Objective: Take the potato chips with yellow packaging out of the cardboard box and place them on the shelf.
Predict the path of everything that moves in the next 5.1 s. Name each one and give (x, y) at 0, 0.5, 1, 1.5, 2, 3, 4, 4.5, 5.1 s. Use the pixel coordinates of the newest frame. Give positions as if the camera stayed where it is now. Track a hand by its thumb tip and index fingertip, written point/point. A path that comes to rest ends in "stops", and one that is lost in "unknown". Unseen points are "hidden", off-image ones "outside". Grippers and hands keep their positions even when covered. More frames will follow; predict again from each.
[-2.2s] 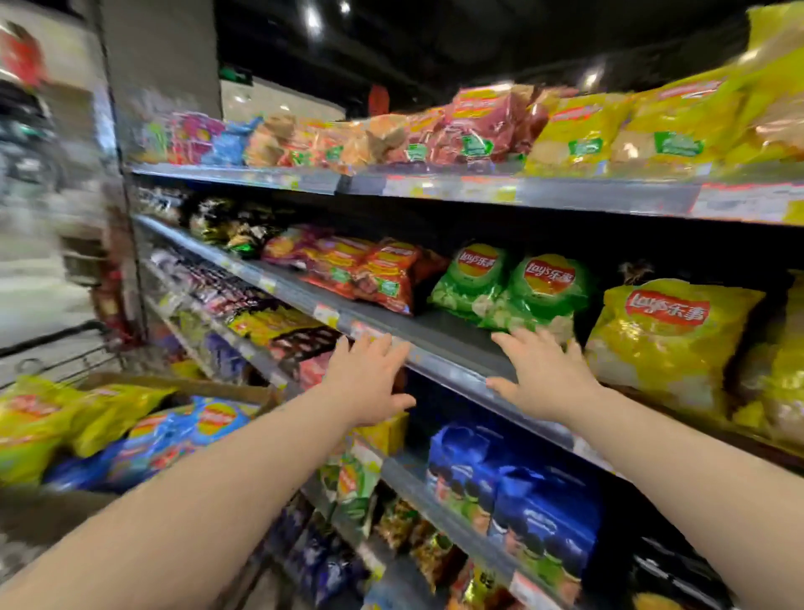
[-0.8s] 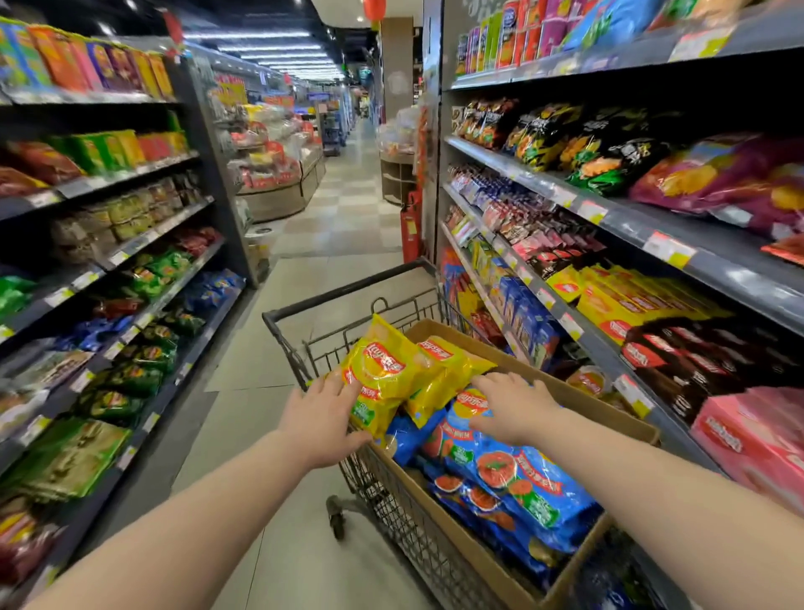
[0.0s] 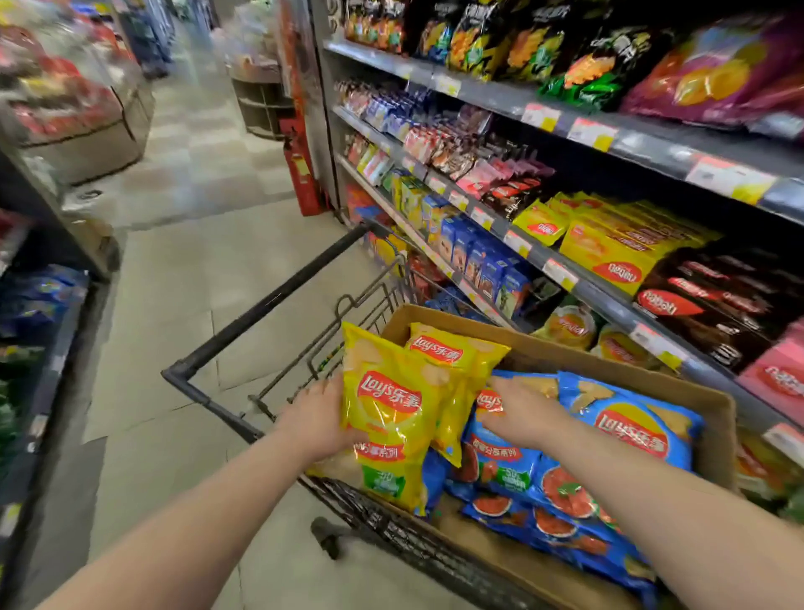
yellow Lay's chip bag: (387, 415) (384, 416) (378, 400) (369, 386) (412, 349) outside hidden hidden hidden
yellow Lay's chip bag: (459, 377) (455, 381) (453, 383) (456, 375) (532, 364) hidden hidden hidden hidden
left hand: (376, 436)/(344, 370) (371, 417)/(333, 385) (370, 393)/(342, 389) (363, 380)/(341, 373) (392, 350)/(389, 340) outside unknown
right hand: (474, 417)/(480, 379) (457, 393)/(480, 373) (434, 379)/(481, 370) (436, 368)/(472, 356) (517, 358)/(569, 334) unknown

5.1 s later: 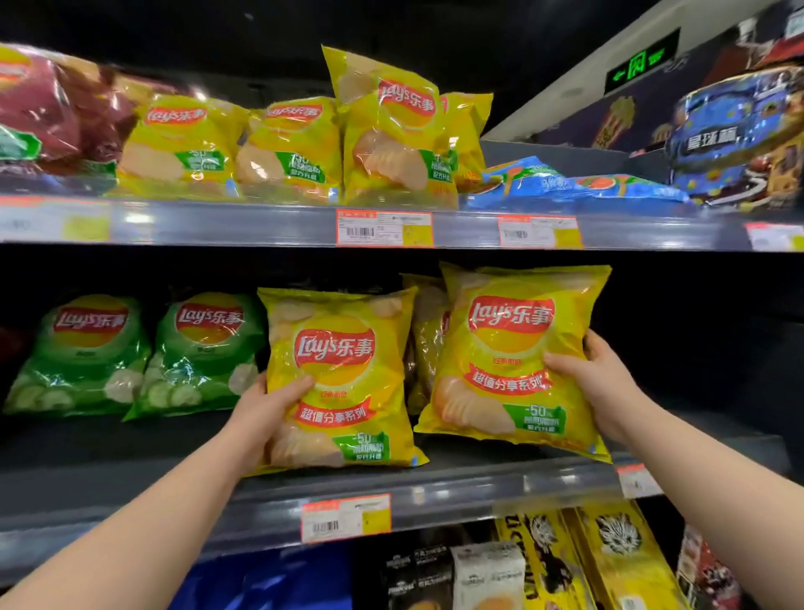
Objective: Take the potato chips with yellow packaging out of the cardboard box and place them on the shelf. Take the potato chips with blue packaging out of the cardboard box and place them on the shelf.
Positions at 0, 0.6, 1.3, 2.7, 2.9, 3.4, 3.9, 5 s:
yellow Lay's chip bag: (515, 356) (486, 367) stops
left hand: (315, 381)/(297, 371) (323, 386)/(301, 376) (315, 386)/(258, 339) unknown
right hand: (528, 365)/(544, 334) (496, 376)/(507, 346) (468, 365)/(464, 314) unknown

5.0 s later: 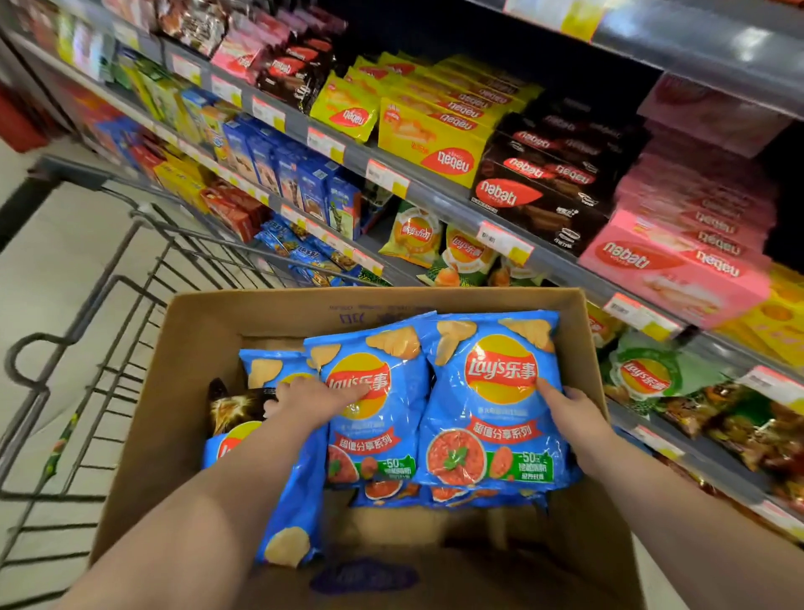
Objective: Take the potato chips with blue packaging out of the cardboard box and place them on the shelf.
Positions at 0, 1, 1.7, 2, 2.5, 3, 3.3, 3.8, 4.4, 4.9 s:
blue Lay's chip bag: (371, 405) (373, 403) (388, 399) (398, 395) (394, 372) (558, 379) outside outside hidden hidden
blue Lay's chip bag: (494, 400) (504, 410) (531, 418) (543, 407) (577, 399) outside hidden hidden hidden hidden
left hand: (371, 381)/(315, 386) (360, 399)/(337, 356) (390, 396)/(375, 371) (402, 392)/(376, 354) (396, 365)/(362, 322) (573, 380)/(514, 311) outside unknown
right hand: (535, 375)/(538, 386) (539, 439)/(532, 397) (573, 452)/(558, 410) (572, 419)/(577, 399) (604, 410)/(607, 389) outside unknown

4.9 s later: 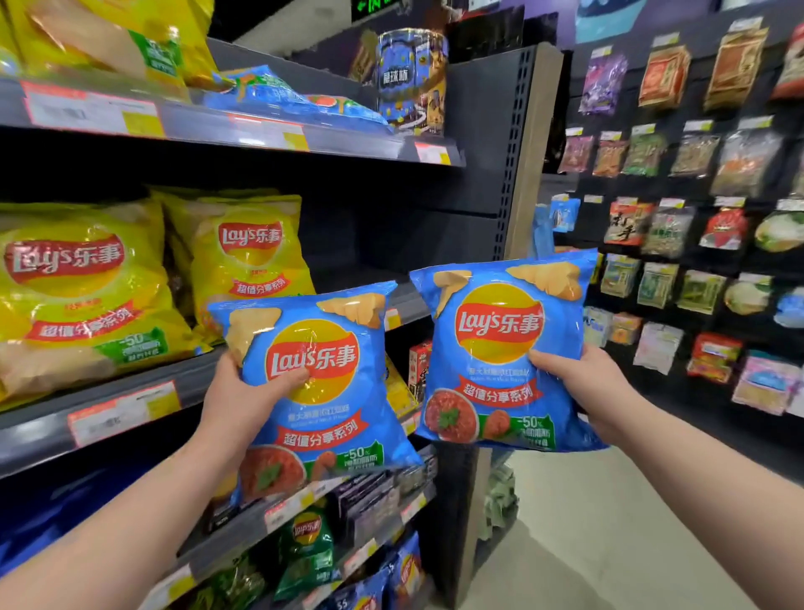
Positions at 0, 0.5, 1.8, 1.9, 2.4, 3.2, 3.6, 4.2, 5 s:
blue Lay's chip bag: (314, 390) (370, 339) (337, 280) (334, 276) (345, 268) (359, 257) (370, 243) (341, 239) (314, 246)
blue Lay's chip bag: (502, 352) (494, 276) (364, 229) (358, 230) (352, 240) (365, 231) stops
left hand: (307, 367)/(271, 344) (372, 316)/(336, 307) unknown
right hand: (525, 349)/(527, 339) (512, 269)/(508, 263) (381, 226)/(377, 224) (377, 226)/(373, 225) (365, 235)/(363, 235) (377, 201)/(367, 215) (397, 231)/(376, 224) (352, 230)/(349, 225) (326, 235)/(334, 227)

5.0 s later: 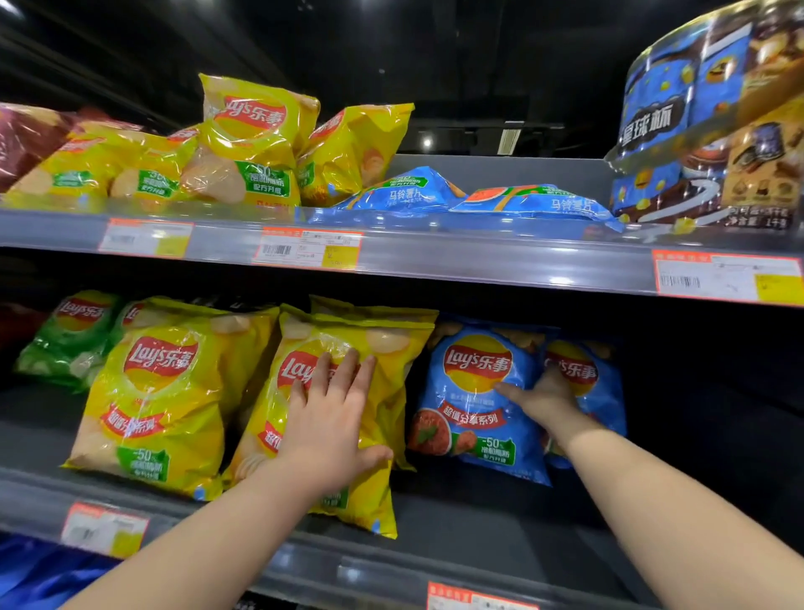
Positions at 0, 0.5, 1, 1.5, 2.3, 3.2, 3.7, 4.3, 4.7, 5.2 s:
left hand: (397, 441)/(369, 345) (384, 451)/(364, 368) outside/(252, 496) unknown
right hand: (492, 387)/(524, 375) (465, 449)/(483, 386) outside/(377, 505) outside unknown

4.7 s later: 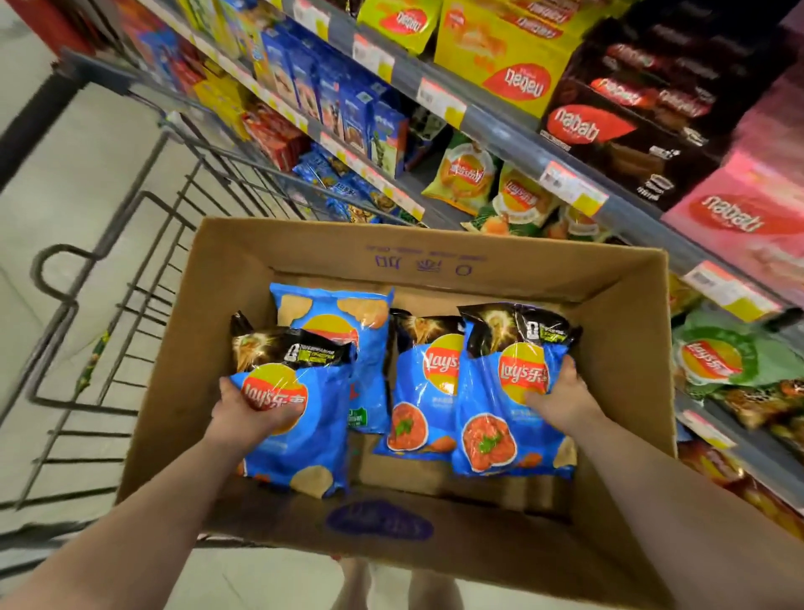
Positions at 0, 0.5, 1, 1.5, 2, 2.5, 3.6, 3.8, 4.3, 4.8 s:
blue Lay's bag with black top: (291, 409) (302, 408) (326, 412) (336, 411) (337, 335) (601, 395) hidden hidden hidden hidden
blue Lay's bag with black top: (515, 392) (505, 394) (485, 412) (486, 408) (546, 353) outside hidden hidden hidden hidden
left hand: (310, 405)/(232, 383) (299, 421)/(237, 375) (302, 441)/(283, 416) (317, 431)/(301, 398) (319, 358)/(305, 326) (558, 421)/(530, 337) unknown
right hand: (525, 393)/(570, 356) (503, 393)/(543, 375) (502, 425)/(508, 400) (500, 412)/(508, 397) (576, 369)/(595, 356) outside unknown

